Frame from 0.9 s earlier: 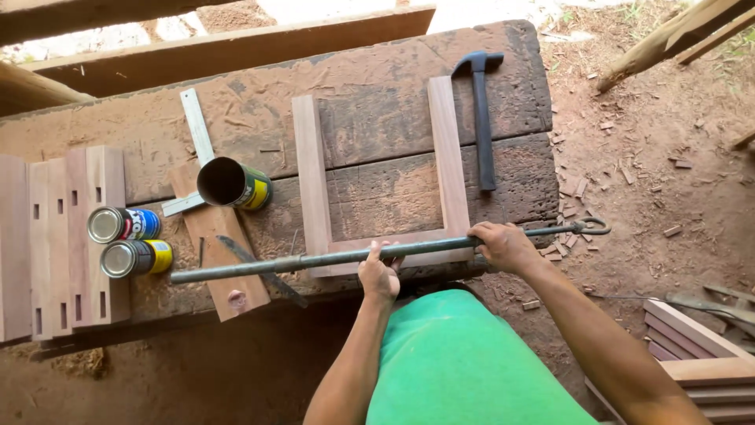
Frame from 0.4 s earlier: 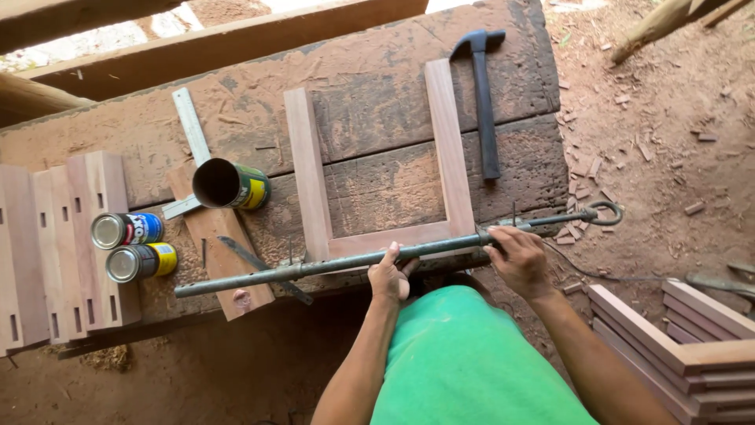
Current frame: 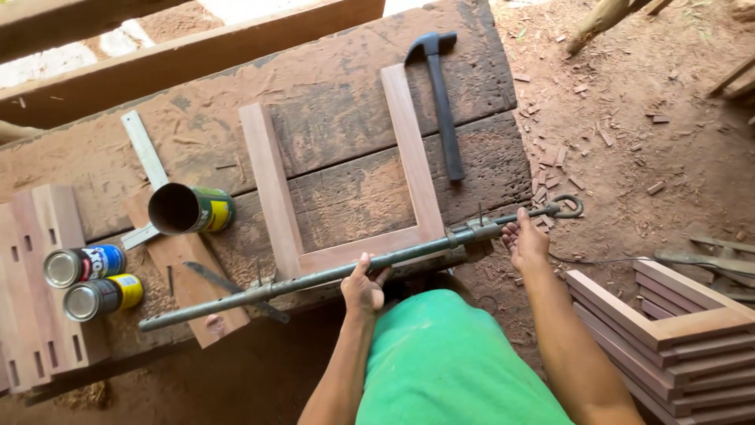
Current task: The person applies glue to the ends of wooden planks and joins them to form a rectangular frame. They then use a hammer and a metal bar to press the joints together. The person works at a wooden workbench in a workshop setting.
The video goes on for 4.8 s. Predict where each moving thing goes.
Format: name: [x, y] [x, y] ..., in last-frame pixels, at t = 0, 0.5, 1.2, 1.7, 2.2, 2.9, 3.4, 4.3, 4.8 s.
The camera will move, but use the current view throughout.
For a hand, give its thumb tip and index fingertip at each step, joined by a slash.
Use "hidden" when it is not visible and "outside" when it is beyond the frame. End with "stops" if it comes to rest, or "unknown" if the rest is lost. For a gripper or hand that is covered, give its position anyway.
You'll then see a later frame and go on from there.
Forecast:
right hand: [526, 210]/[521, 223] [525, 215]/[530, 220] [531, 222]/[528, 218] [533, 218]/[530, 217] [530, 220]/[530, 220] [533, 229]/[531, 223] [536, 224]/[533, 219] [543, 221]/[542, 215] [544, 223]/[545, 217]

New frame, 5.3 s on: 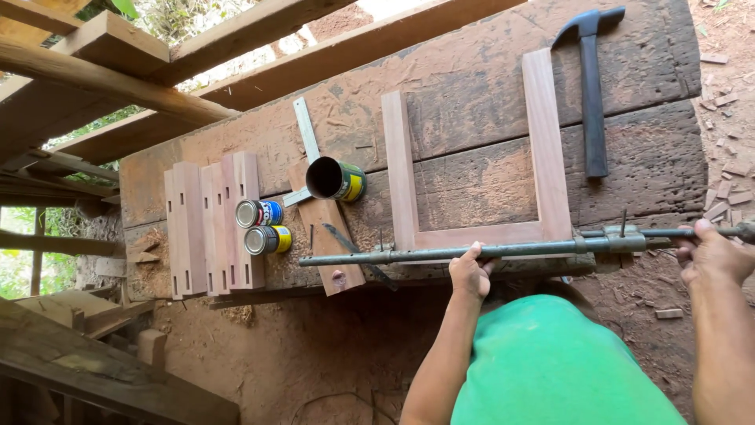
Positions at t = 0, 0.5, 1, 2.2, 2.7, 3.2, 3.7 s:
right hand: [705, 225]/[715, 232] outside outside outside outside outside outside

